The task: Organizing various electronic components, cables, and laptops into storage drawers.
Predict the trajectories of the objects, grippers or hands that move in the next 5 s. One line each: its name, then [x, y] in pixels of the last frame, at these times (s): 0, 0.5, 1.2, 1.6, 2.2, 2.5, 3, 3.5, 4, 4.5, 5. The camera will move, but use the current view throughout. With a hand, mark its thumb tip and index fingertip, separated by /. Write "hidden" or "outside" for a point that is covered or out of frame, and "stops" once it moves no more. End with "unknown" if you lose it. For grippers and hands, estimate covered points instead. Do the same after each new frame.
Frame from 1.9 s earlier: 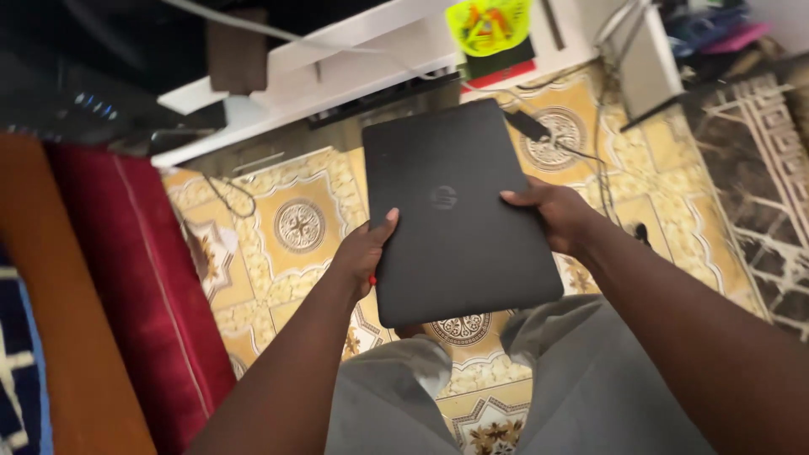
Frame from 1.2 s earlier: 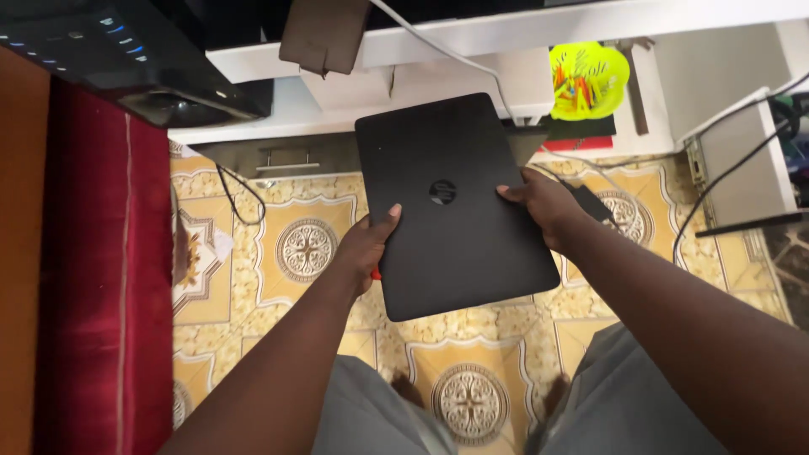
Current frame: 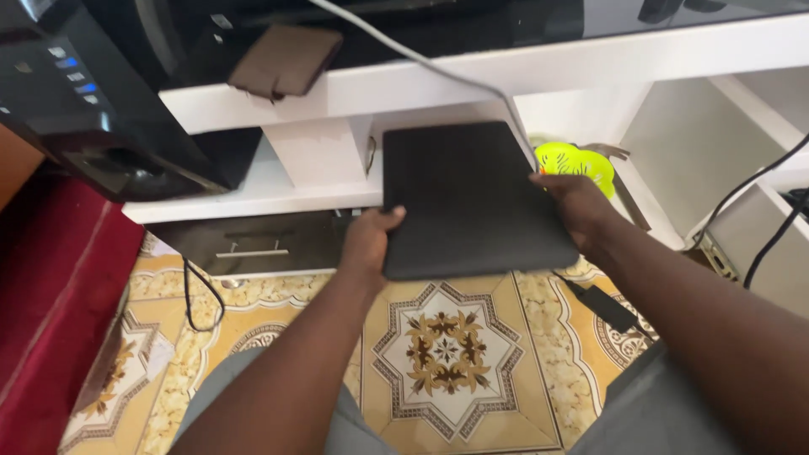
black HP laptop: [470, 200] [446, 151] [447, 133] [444, 129] [381, 150] stops
brown leather wallet: [284, 62] [284, 62] [284, 62] [284, 62] [284, 62] [284, 62] [284, 62] [284, 62] [196, 105] [214, 189] [223, 170]
small red cloth: [384, 251] [377, 207] [403, 216] [415, 219] [413, 219] [407, 218] [262, 138] [222, 139] [216, 166] [270, 224] [284, 207]
left hand: [401, 207]/[410, 205] [364, 150]/[382, 165] [404, 184]/[399, 176] [426, 186]/[398, 161] [425, 177]/[414, 170] [417, 176]/[416, 178] [227, 54]/[244, 74] [202, 81]/[224, 82] [174, 108]/[216, 123] [251, 198]/[260, 200] [267, 187]/[257, 191]
right hand: [533, 177]/[517, 183] [516, 170]/[510, 188] [510, 176]/[510, 174] [505, 176]/[500, 174] [470, 169]/[467, 185] [430, 179]/[427, 187] [231, 60]/[243, 71] [217, 101]/[223, 89] [228, 120]/[196, 107] [249, 212]/[240, 195] [274, 215]/[264, 187]

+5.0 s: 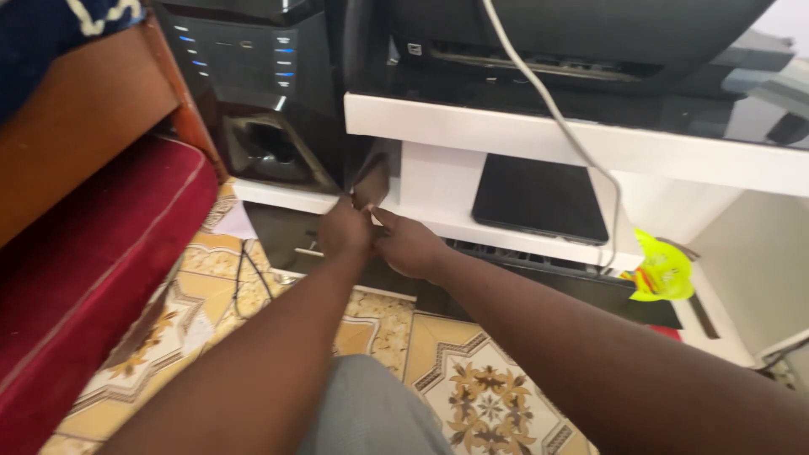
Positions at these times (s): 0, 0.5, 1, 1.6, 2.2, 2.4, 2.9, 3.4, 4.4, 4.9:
brown leather wallet: [370, 182] [379, 167] [391, 186] stops
silver HP laptop: outside outside outside outside outside outside outside outside outside [319, 96]
small red cloth: [369, 229] [385, 216] [384, 239] [381, 240] [381, 174] [356, 115] [322, 105] [292, 95] [191, 42] hidden
left hand: [367, 205]/[352, 206] [385, 188]/[368, 195] [377, 209]/[370, 201] [377, 215]/[369, 188] [357, 154]/[365, 160] [329, 79]/[338, 85] [309, 78]/[305, 1] [301, 16]/outside outside [207, 144]/[238, 139]
right hand: [376, 239]/[369, 205] [403, 234]/[399, 207] [398, 234]/[397, 209] [403, 237]/[401, 211] [382, 190]/[374, 168] [364, 129]/[350, 96] [362, 34]/outside outside outside [392, 87]/[370, 93]

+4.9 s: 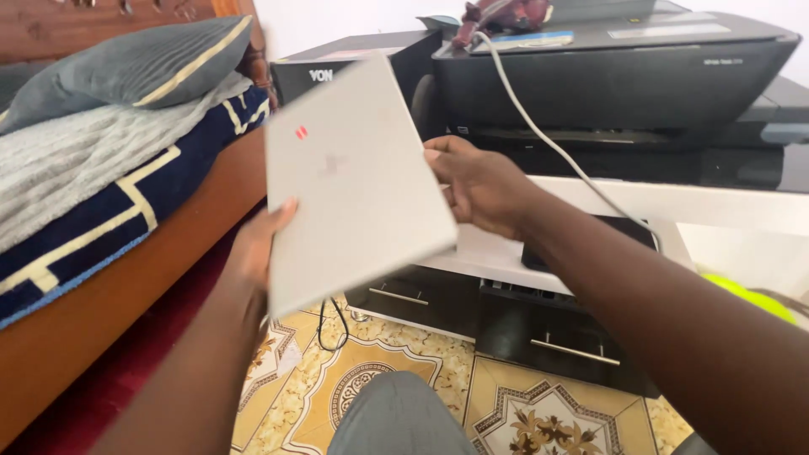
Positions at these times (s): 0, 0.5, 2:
silver HP laptop: [348, 183] [423, 328] [606, 265]
left hand: [290, 202]/[314, 196] [343, 259]/[381, 281] [543, 243]/[545, 254]
right hand: [432, 154]/[417, 158] [545, 285]/[510, 319] [668, 305]/[662, 315]

